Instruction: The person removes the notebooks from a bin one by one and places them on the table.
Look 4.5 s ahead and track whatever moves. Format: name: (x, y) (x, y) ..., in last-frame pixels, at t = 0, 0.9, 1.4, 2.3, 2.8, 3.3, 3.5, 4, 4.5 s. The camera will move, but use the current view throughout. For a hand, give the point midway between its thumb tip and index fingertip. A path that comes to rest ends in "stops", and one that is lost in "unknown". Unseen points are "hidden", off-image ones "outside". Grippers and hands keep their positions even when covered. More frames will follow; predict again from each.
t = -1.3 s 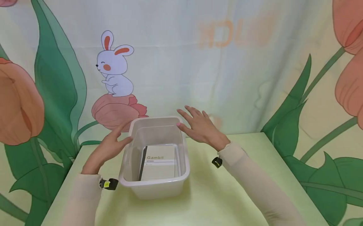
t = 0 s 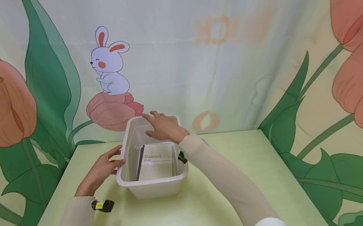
cream Gambit notebook with black spine: (156, 164) (156, 164) (156, 164) (153, 167) (153, 167) (152, 166) (154, 159) (150, 135) (167, 106)
right hand: (145, 122) (144, 142) (142, 147) (144, 151) (140, 148) (139, 144) (136, 135) (129, 112) (149, 87)

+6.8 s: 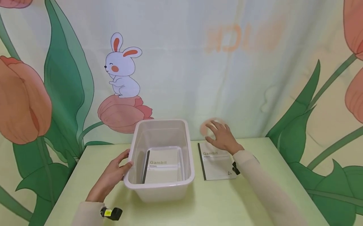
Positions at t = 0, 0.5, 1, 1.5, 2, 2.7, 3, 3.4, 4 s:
right hand: (199, 129) (188, 121) (163, 123) (148, 130) (150, 138) (152, 150) (154, 154) (154, 155) (152, 152)

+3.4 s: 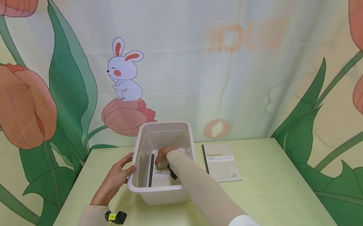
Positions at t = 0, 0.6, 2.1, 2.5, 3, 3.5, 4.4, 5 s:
cream Gambit notebook with black spine: (163, 174) (163, 173) (162, 140) (179, 126) (233, 136) (256, 149) (251, 155) (249, 160)
right hand: (158, 157) (155, 154) (145, 116) (161, 105) (211, 116) (232, 130) (226, 135) (221, 129)

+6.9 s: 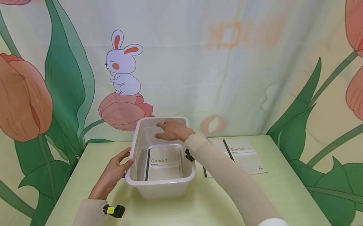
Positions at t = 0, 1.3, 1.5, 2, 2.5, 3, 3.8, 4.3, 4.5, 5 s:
cream Gambit notebook with black spine: (163, 166) (163, 166) (163, 166) (161, 168) (162, 168) (162, 167) (166, 157) (163, 139) (161, 130) (175, 113)
right hand: (155, 129) (154, 148) (154, 148) (156, 151) (155, 150) (153, 149) (145, 134) (145, 118) (144, 112) (156, 97)

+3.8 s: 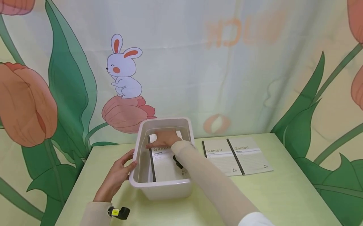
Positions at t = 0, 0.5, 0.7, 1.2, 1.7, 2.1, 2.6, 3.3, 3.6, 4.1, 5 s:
cream Gambit notebook with black spine: (168, 158) (164, 140) (162, 131) (173, 114) (214, 128) (234, 161) (232, 189) (231, 194) stops
right hand: (148, 136) (147, 120) (145, 113) (157, 99) (201, 111) (215, 140) (210, 163) (206, 167) (206, 168) (207, 164) (203, 130)

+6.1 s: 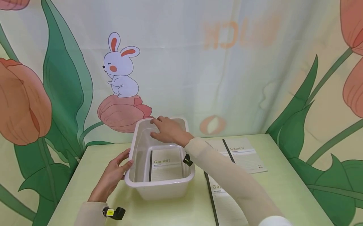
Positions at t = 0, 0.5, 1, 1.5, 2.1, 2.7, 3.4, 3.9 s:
cream Gambit notebook with black spine: (166, 167) (166, 167) (166, 167) (166, 167) (162, 170) (162, 170) (160, 167) (165, 158)
right hand: (151, 126) (150, 139) (151, 147) (151, 150) (154, 155) (155, 155) (148, 148) (146, 136)

